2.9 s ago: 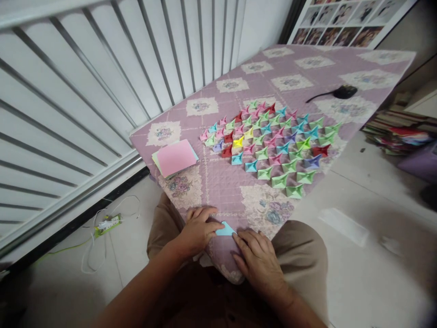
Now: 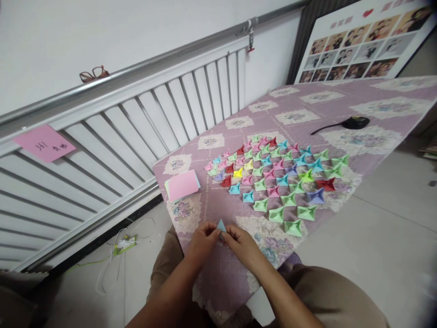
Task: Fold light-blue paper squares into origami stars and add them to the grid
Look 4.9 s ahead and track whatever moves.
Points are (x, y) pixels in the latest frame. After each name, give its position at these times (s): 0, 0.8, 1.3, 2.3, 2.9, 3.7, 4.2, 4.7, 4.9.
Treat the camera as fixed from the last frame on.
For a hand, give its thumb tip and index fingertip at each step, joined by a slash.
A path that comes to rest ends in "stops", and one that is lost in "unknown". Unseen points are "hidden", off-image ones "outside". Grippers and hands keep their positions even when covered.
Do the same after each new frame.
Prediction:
light-blue origami paper: (221, 227) (222, 241) (222, 237) (218, 235) (219, 234) (219, 234) (222, 239) stops
left hand: (220, 231)/(219, 232) (218, 239)/(213, 240) (219, 234)/(215, 234) (217, 235)/(218, 227) (219, 239)/(216, 241) (223, 241)/(223, 243) (223, 243)/(224, 245) (224, 244)/(225, 246) (223, 244)/(221, 249)
right hand: (221, 231)/(223, 241) (223, 234)/(222, 241) (220, 232)/(225, 234) (218, 241)/(219, 243) (220, 237)/(222, 242) (221, 233)/(224, 231) (223, 232)/(225, 238) (226, 229)/(228, 236) (225, 228)/(227, 236)

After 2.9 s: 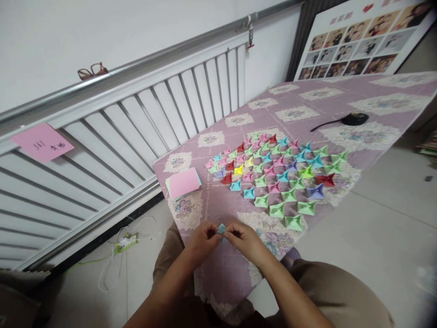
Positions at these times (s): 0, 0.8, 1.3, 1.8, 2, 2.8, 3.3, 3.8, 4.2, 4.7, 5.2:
left hand: (222, 235)/(219, 236) (226, 236)/(225, 239) (226, 239)/(226, 241) (227, 239)/(228, 242) (225, 240)/(223, 245) (227, 235)/(226, 242) (226, 233)/(226, 238) (224, 233)/(225, 235) (220, 225)/(219, 231) (220, 223)/(220, 229) (218, 228)/(220, 225)
right hand: (223, 232)/(225, 238) (224, 228)/(226, 226) (226, 227)/(228, 233) (228, 224)/(230, 231) (228, 224)/(230, 232) (223, 227)/(223, 230) (221, 225)/(223, 230) (223, 222)/(225, 228) (222, 220)/(222, 226) (225, 217)/(225, 224) (224, 227)/(222, 226)

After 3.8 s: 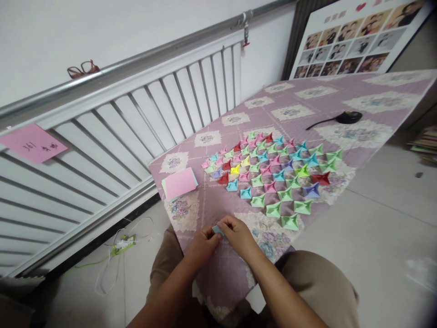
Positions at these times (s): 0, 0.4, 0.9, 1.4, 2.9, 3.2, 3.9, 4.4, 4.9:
left hand: (221, 234)/(222, 235) (216, 226)/(215, 232) (216, 224)/(217, 230) (214, 229)/(216, 225) (211, 228)/(213, 228) (212, 229)/(214, 229) (213, 229)/(216, 231) (212, 230)/(215, 233) (213, 233)/(216, 235)

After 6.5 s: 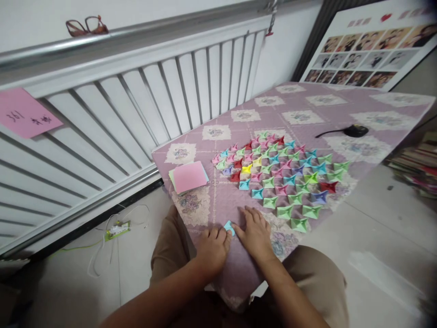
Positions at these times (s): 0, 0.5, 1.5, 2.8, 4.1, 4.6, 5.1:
left hand: (227, 243)/(231, 232) (227, 244)/(231, 231) (224, 242)/(232, 234) (226, 232)/(226, 232) (223, 241)/(224, 242) (223, 237)/(221, 240) (222, 234)/(220, 237)
right hand: (236, 223)/(241, 209) (236, 223)/(241, 210) (236, 228)/(232, 220) (234, 233)/(233, 234) (232, 240)/(229, 239) (231, 236)/(234, 238) (230, 234)/(235, 237)

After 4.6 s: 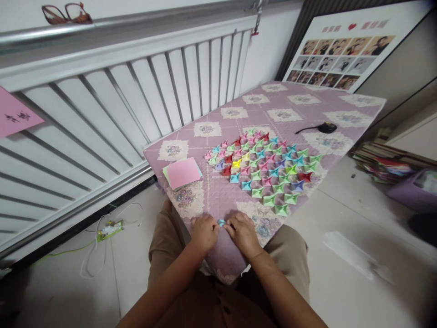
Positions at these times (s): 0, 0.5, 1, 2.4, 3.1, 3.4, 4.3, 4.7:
right hand: (225, 224)/(228, 226) (224, 222)/(228, 225) (224, 221)/(229, 225) (224, 223)/(228, 213) (224, 222)/(228, 211) (227, 223)/(229, 212) (229, 224)/(230, 218) (229, 231)/(227, 225)

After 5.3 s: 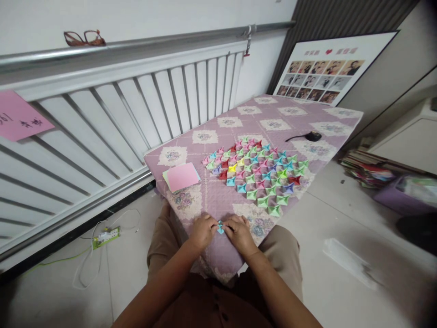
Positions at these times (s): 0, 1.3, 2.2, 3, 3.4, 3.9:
right hand: (223, 226)/(222, 228) (230, 224)/(228, 224) (224, 219)/(221, 220) (239, 214)/(236, 214) stops

